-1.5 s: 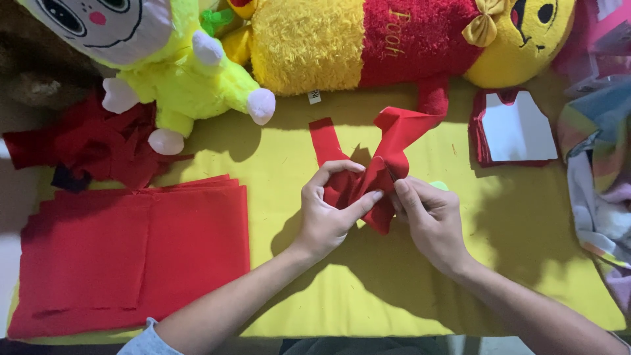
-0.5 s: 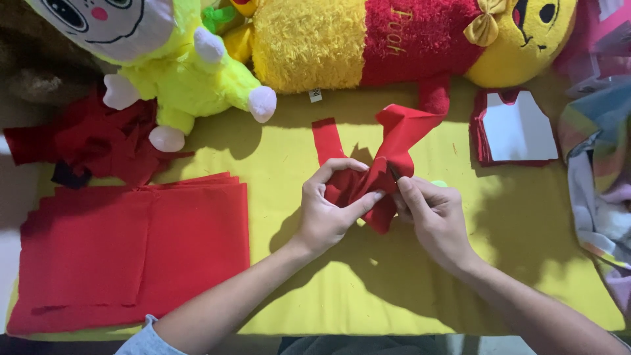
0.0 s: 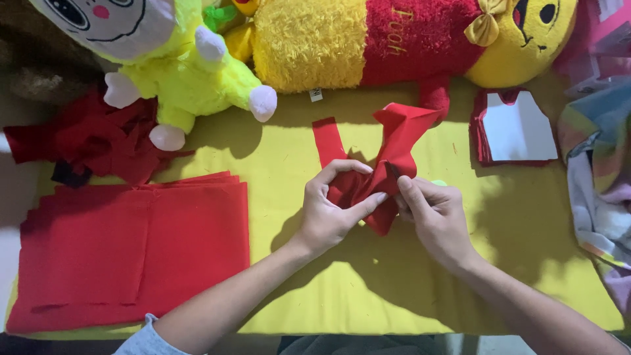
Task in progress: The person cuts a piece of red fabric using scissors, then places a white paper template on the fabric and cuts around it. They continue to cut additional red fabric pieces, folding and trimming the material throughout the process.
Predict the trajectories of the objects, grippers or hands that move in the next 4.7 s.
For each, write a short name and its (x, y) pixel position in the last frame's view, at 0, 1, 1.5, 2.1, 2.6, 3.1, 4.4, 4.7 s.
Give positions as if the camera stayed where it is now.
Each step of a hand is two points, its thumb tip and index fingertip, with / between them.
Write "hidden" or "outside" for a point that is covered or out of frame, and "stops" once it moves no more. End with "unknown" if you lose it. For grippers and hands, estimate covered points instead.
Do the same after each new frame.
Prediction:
red fabric piece with cut-outs: (377, 175) (361, 165) (359, 169) (360, 173) (358, 172) (359, 179) (354, 174) (352, 174)
small black thread snips: (398, 178) (389, 180) (408, 189) (386, 188) (385, 182) (387, 188) stops
left hand: (385, 197)/(372, 170) (345, 162)/(322, 158) (347, 166)/(306, 157) (349, 166)/(308, 158) (361, 174)/(320, 167) (364, 175)/(327, 168) (355, 177)/(321, 154) (352, 181)/(321, 155)
right hand: (403, 179)/(406, 217) (395, 182)/(395, 218) (412, 189)/(392, 187) (392, 183)/(398, 220) (392, 182)/(393, 218) (394, 186)/(389, 221) (389, 188)/(401, 221) (387, 191)/(402, 223)

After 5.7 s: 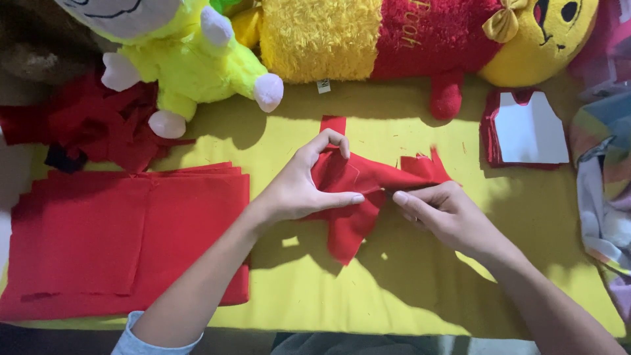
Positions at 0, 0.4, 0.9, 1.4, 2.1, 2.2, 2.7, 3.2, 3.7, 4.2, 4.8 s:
red fabric piece with cut-outs: (361, 181) (356, 201) (355, 210) (352, 213) (352, 212) (352, 212) (351, 213) (351, 213) (352, 215) stops
small black thread snips: (394, 194) (388, 213) (383, 224) (380, 228) (379, 230) (378, 230) (378, 231) stops
left hand: (357, 199)/(346, 158) (350, 222)/(351, 178) (346, 231)/(355, 186) (342, 233)/(356, 188) (341, 236)/(354, 191) (341, 236)/(354, 193) (341, 238)/(357, 196) (342, 239)/(356, 197) stops
right hand: (397, 198)/(419, 229) (392, 217)/(427, 244) (387, 230)/(420, 257) (385, 231)/(417, 259) (386, 236)/(415, 261) (387, 237)/(416, 260) (383, 237)/(417, 260) (384, 236)/(417, 260) (384, 237)/(414, 262) (382, 236)/(423, 262) (380, 238)/(416, 261)

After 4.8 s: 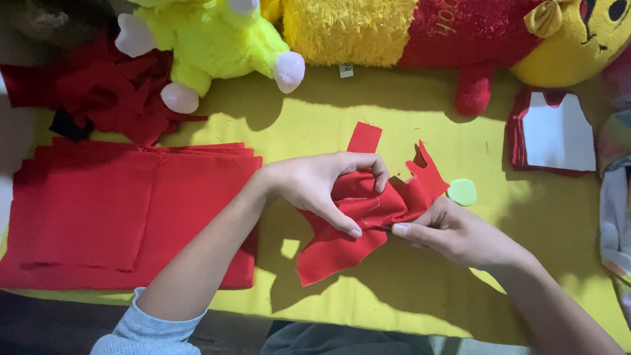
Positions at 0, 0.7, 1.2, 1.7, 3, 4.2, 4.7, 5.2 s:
red fabric piece with cut-outs: (369, 210) (370, 211) (371, 213) (372, 212) (389, 147) (390, 139) (390, 138) (393, 149)
small black thread snips: (388, 229) (389, 229) (389, 227) (389, 227) (418, 145) (406, 153) (409, 158) (407, 170)
left hand: (358, 236)/(376, 193) (360, 237)/(379, 193) (364, 239)/(384, 193) (365, 239)/(384, 195) (372, 138)/(375, 121) (375, 142)/(373, 121) (375, 146)/(376, 119) (377, 167)/(383, 138)
right hand: (393, 232)/(429, 259) (396, 233)/(433, 263) (392, 230)/(425, 260) (389, 230)/(428, 259) (424, 158)/(413, 181) (413, 162)/(398, 146) (417, 165)/(403, 148) (414, 175)/(400, 159)

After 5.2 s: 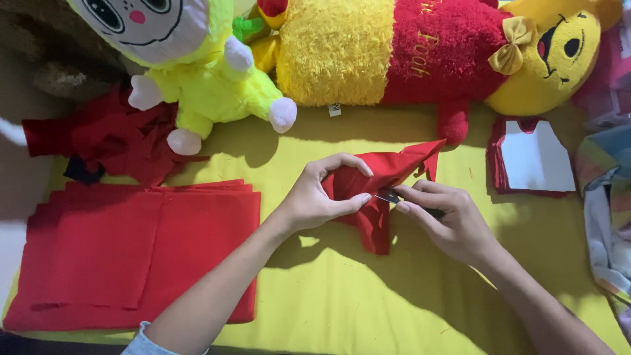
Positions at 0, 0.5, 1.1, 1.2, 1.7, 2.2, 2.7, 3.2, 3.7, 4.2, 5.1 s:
red fabric piece with cut-outs: (381, 181) (379, 185) (368, 170) (369, 171) (381, 192) (371, 174) (377, 186) (374, 185) (375, 184) (378, 181) (375, 173)
small black thread snips: (396, 199) (396, 199) (409, 146) (401, 164) (418, 195) (409, 195) (396, 202) (393, 200) (393, 200) (397, 196) (423, 200)
left hand: (367, 199)/(371, 172) (368, 200)/(374, 174) (357, 162)/(359, 146) (352, 162)/(352, 146) (366, 181)/(376, 163) (363, 179)/(355, 149) (368, 197)/(372, 161) (370, 204)/(375, 166) (370, 203)/(374, 164) (375, 198)/(374, 156) (361, 172)/(353, 133)
right hand: (404, 204)/(389, 190) (404, 206)/(388, 193) (423, 158)/(400, 135) (414, 170)/(393, 156) (393, 196)/(393, 182) (400, 192)/(387, 179) (397, 202)/(387, 203) (398, 202)/(390, 211) (397, 205)/(382, 204) (395, 201)/(379, 189) (406, 192)/(391, 175)

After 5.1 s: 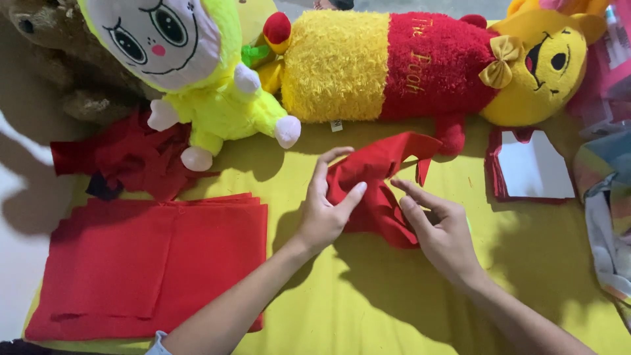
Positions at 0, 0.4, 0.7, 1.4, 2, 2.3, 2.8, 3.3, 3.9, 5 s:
small black thread snips: (424, 210) (429, 202) (439, 194) (412, 202) (403, 197) (402, 200) (402, 199) (402, 202) (399, 211) (398, 204)
left hand: (363, 184)/(354, 148) (362, 183)/(369, 170) (358, 185)/(361, 158) (373, 187)/(362, 173) (371, 192)/(370, 177) (373, 197)/(371, 178) (377, 200)/(373, 180) (377, 203)/(374, 180) (377, 212)/(377, 186) (382, 207)/(375, 178)
right hand: (407, 202)/(392, 186) (404, 198)/(408, 193) (411, 204)/(417, 192) (411, 202)/(410, 183) (407, 204)/(404, 187) (403, 202)/(396, 188) (405, 201)/(392, 189) (403, 206)/(390, 191) (403, 211)/(392, 197) (400, 207)/(386, 195)

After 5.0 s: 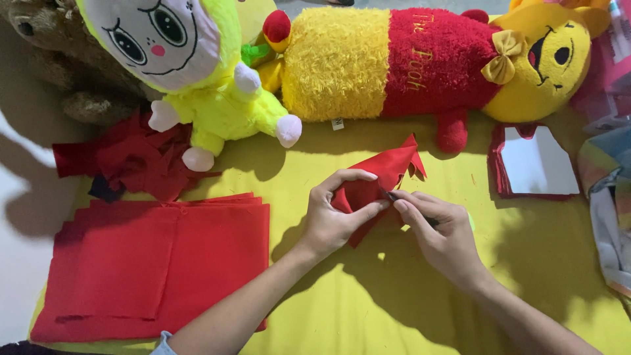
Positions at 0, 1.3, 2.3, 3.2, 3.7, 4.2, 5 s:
red fabric piece with cut-outs: (375, 185) (376, 185) (377, 186) (380, 184) (379, 190) (375, 188) (379, 199)
left hand: (383, 204)/(375, 175) (393, 199)/(378, 162) (395, 202)/(378, 164) (385, 192)/(377, 159) (378, 202)/(378, 176) (374, 199)/(375, 172) (376, 221)/(382, 186)
right hand: (401, 204)/(387, 192) (398, 202)/(385, 193) (404, 203)/(389, 199) (409, 198)/(396, 190) (400, 204)/(396, 231) (401, 210)/(384, 209) (402, 212)/(406, 240)

